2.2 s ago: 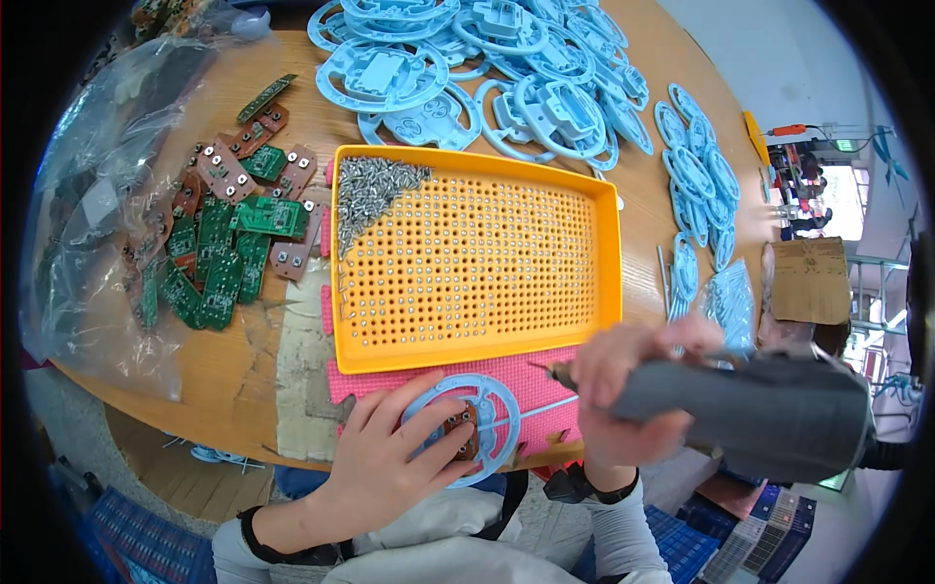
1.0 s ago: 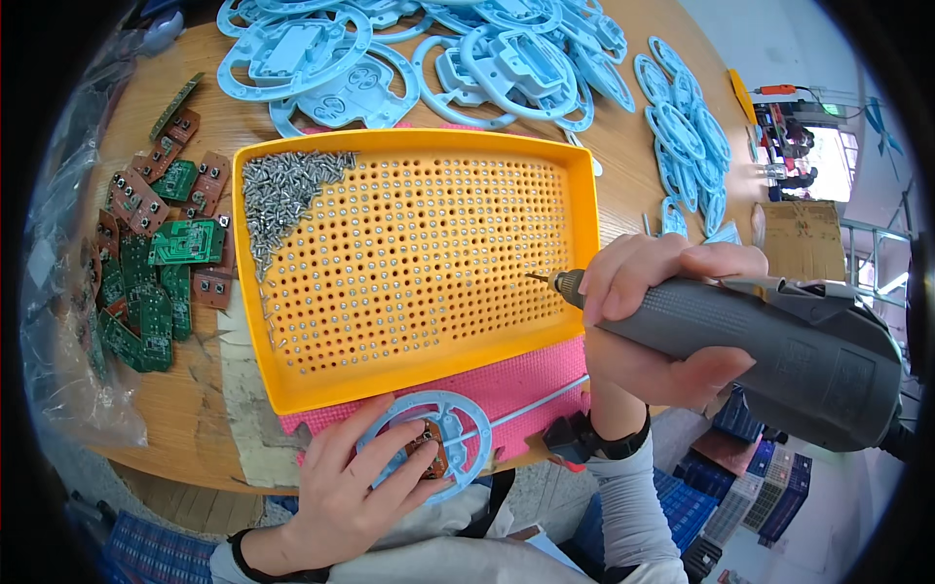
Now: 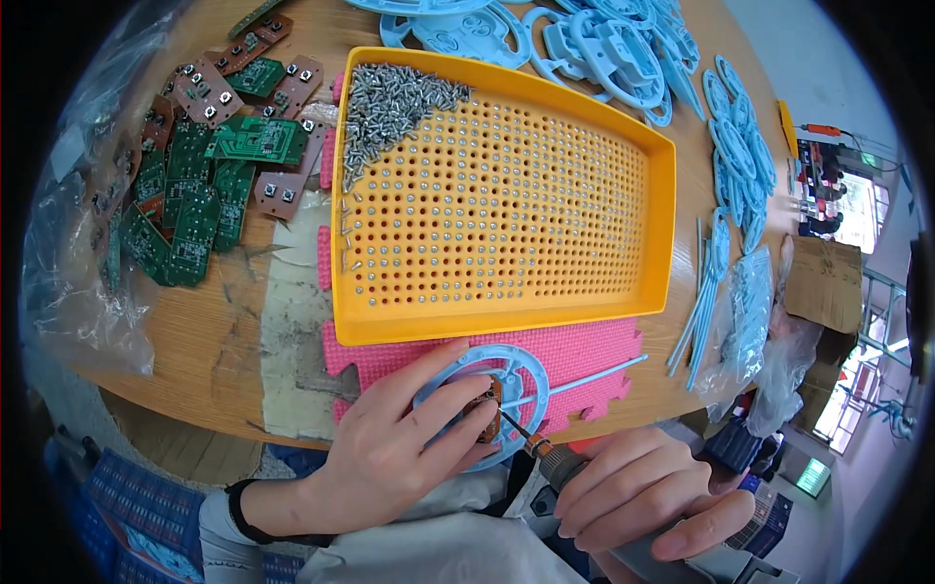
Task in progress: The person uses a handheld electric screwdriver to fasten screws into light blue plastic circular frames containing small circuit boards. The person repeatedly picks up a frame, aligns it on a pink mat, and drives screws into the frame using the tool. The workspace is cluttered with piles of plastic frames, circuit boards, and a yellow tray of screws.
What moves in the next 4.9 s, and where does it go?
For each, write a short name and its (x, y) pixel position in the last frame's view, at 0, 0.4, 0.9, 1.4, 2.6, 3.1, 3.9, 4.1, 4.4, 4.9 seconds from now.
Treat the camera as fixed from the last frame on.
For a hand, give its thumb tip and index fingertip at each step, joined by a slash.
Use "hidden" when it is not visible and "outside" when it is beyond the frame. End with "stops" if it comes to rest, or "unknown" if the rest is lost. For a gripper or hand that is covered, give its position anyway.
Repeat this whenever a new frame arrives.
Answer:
grey electric screwdriver: (643, 537) (615, 538) (714, 532) (798, 352) (590, 565) (569, 562) (806, 367) (801, 353) (803, 351) (703, 565)
left hand: (475, 450)/(493, 412) (475, 450)/(491, 414) (476, 446)/(484, 411) (473, 438)/(483, 407) (481, 436)/(504, 384) (483, 435)/(503, 386) stops
right hand: (657, 564)/(670, 540) outside/(641, 549) (715, 583)/(737, 542) (791, 450)/(795, 269) outside outside (809, 423)/(804, 292) (803, 400)/(785, 274) (784, 395)/(771, 260) outside/(735, 560)

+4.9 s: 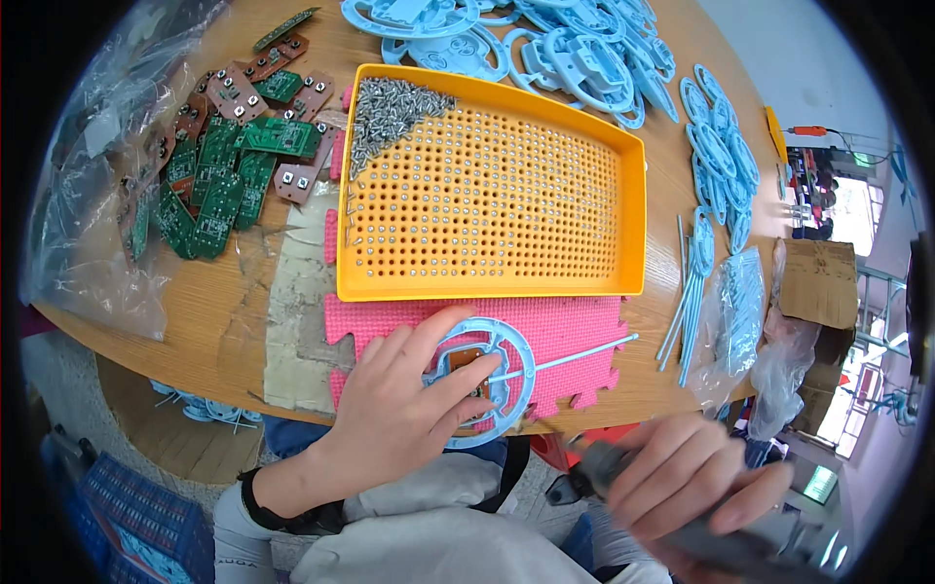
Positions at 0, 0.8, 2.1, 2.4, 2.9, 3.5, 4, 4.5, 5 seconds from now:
grey electric screwdriver: (694, 518) (580, 523) (765, 293) (774, 302) (685, 478) (659, 490) (702, 466) (750, 359) (749, 328)
light blue round frame with rod and circuit board: (478, 380) (481, 380) (473, 385) (478, 385) (479, 380) (476, 378) (481, 391) (461, 379) (457, 379)
left hand: (477, 413)/(492, 362) (483, 414)/(492, 360) (474, 413)/(484, 372) (475, 418)/(488, 373) (483, 416)/(484, 374) (483, 411)/(479, 374) (484, 399)/(492, 370) (464, 395)/(475, 367) (454, 383)/(472, 363)
right hand: outside/(728, 508) (575, 551)/(584, 532) (772, 334)/(734, 217) (788, 345)/(753, 224) (622, 502)/(662, 439) outside/(580, 432) (540, 482)/(511, 391) (588, 378)/(563, 285) (695, 165)/(705, 141)

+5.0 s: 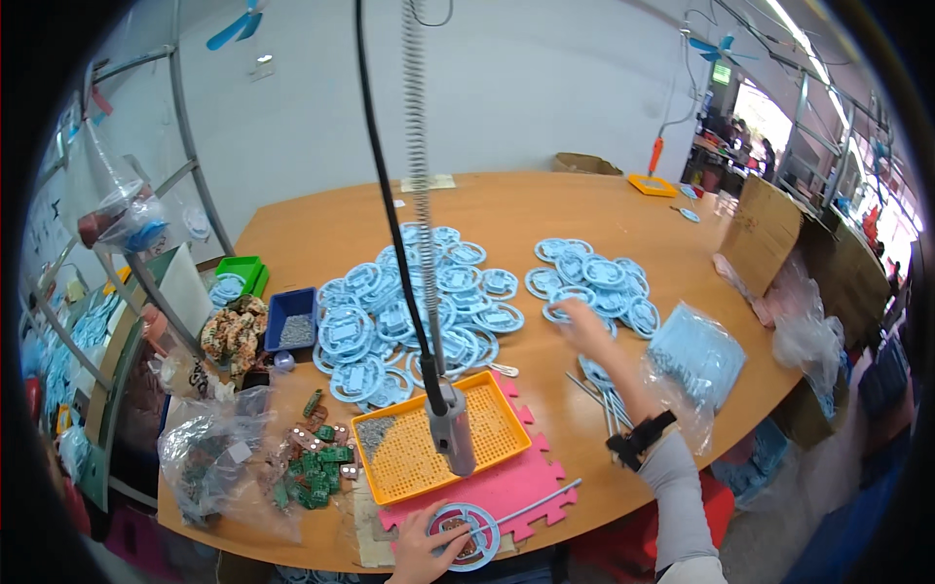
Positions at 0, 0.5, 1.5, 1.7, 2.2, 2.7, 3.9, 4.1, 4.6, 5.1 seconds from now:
light blue round frame with rod and circuit board: (463, 536) (466, 517) (452, 541) (438, 525) (464, 521) (464, 521) (456, 538) (464, 550) (464, 543) (497, 542)
light blue steering-wheel cover: hidden hidden (429, 539) (443, 547) (465, 531) (460, 527) (453, 537) (458, 542) (458, 532) (500, 550)
left hand: (464, 539)/(466, 524) (469, 530)/(466, 518) (450, 559)/(456, 532) (467, 567)/(481, 551) (431, 555)/(435, 541) (439, 547)/(435, 519) (447, 552)/(436, 520) (447, 556)/(441, 524) (459, 535)/(457, 519) (490, 556)/(494, 532)
right hand: (560, 329)/(553, 310) (578, 295)/(581, 285) (454, 569)/(429, 539) (461, 572)/(429, 540) (486, 550)/(451, 528) (483, 548)/(451, 529) (488, 528)/(469, 501) (496, 548)/(484, 522) (490, 553)/(490, 523) (516, 557)/(499, 522)

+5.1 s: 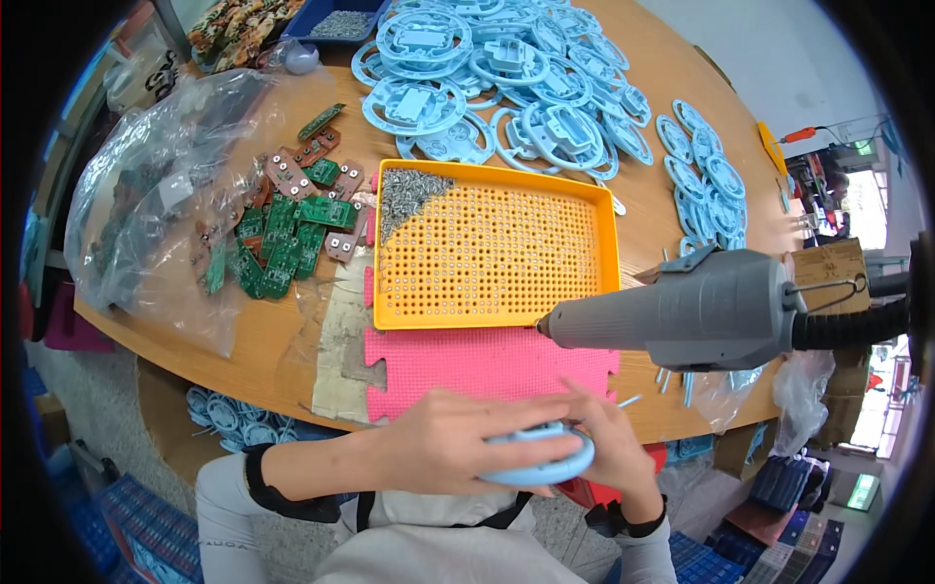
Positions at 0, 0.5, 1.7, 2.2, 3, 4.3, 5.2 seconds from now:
grey electric screwdriver: (679, 314) (697, 347) (702, 281) (699, 284) (648, 389) (711, 310) (709, 338)
light blue round frame with rod and circuit board: (533, 445) (507, 391) stops
left hand: (527, 471)/(557, 445) (498, 445)/(533, 417) (510, 436)/(549, 405) (509, 436)/(551, 406) (503, 449)/(541, 427) (504, 443)/(549, 419) (504, 442)/(546, 419)
right hand: (532, 463)/(541, 412) (615, 368)/(625, 280) (716, 330)/(664, 224) (711, 343)/(659, 227) (645, 428)/(658, 366) (736, 374)/(714, 260) (734, 402)/(712, 292)

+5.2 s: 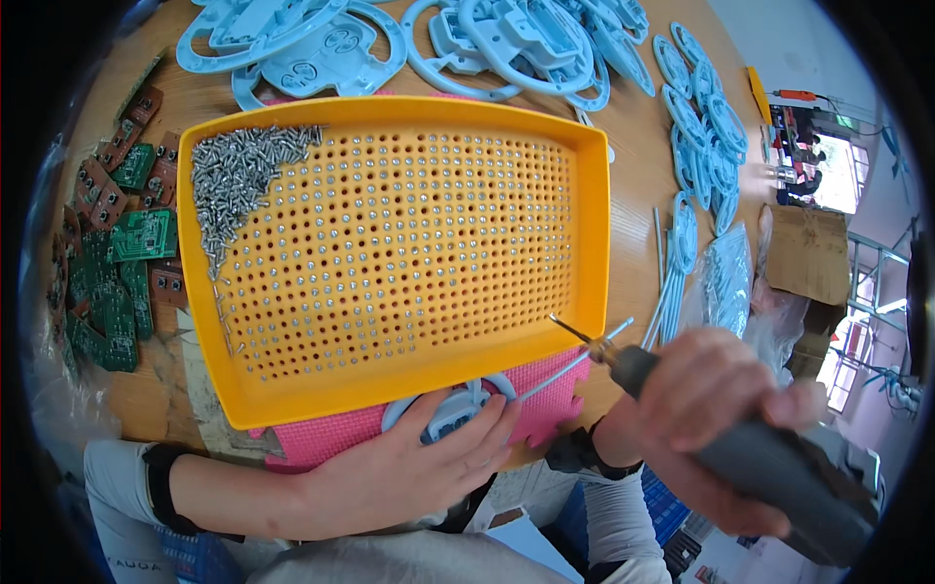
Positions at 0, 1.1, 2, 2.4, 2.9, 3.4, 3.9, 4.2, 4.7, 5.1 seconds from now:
grey electric screwdriver: (745, 453) (599, 551) (769, 383) (774, 404) (596, 582) outside outside outside (597, 566) outside
light blue round frame with rod and circuit board: (453, 413) (454, 409) (454, 412) (457, 409) (465, 406) stops
left hand: (449, 479)/(499, 446) (455, 478)/(491, 447) (450, 473)/(500, 444) (449, 475)/(500, 442) (467, 476)/(493, 439) (472, 471)/(495, 438) (469, 479)/(505, 441) stops
right hand: (745, 570)/(782, 416) (579, 577)/(594, 568) (766, 491)/(772, 306) (789, 482)/(771, 343) outside outside/(528, 578) outside outside (565, 567)/(546, 525) outside/(603, 571)

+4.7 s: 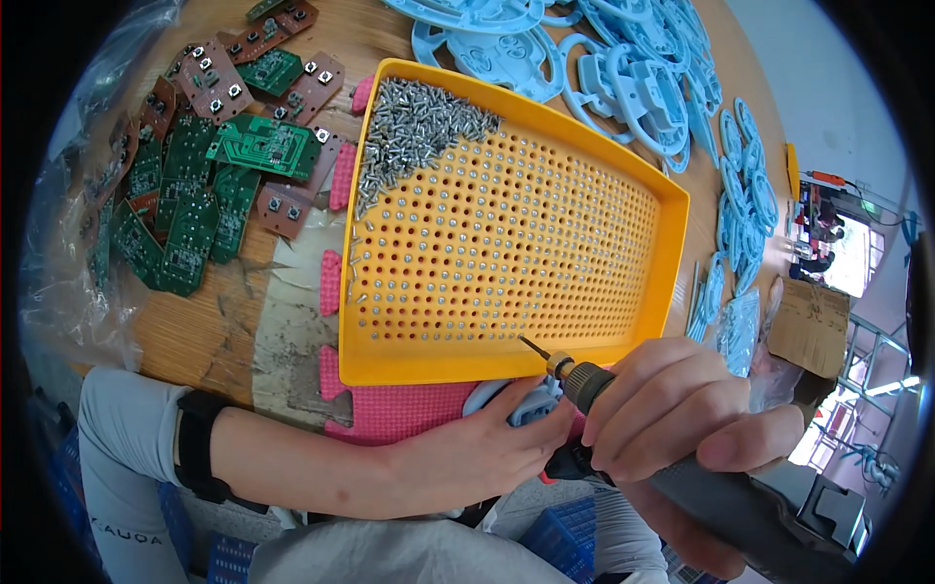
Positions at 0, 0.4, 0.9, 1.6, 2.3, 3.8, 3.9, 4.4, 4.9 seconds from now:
grey electric screwdriver: (709, 489) (714, 517) (600, 560) (577, 547) (729, 484) (593, 573) (587, 565) (636, 567) (804, 405)
light blue round frame with rod and circuit board: (523, 403) (521, 402) (524, 405) (519, 406) (523, 401) (523, 380) (523, 383) (520, 383) (504, 401)
left hand: (504, 470)/(530, 435) (503, 468)/(540, 427) (488, 473)/(541, 449) (490, 473)/(531, 443) (504, 476)/(533, 438) (509, 457)/(539, 437) (502, 463)/(539, 438) (511, 457)/(545, 427) (511, 458)/(560, 390)
right hand: (684, 496)/(671, 465) (706, 552)/(709, 496) outside outside/(566, 577) outside/(734, 438) outside/(595, 578) outside/(584, 578) outside/(611, 575) (797, 470)/(806, 339)

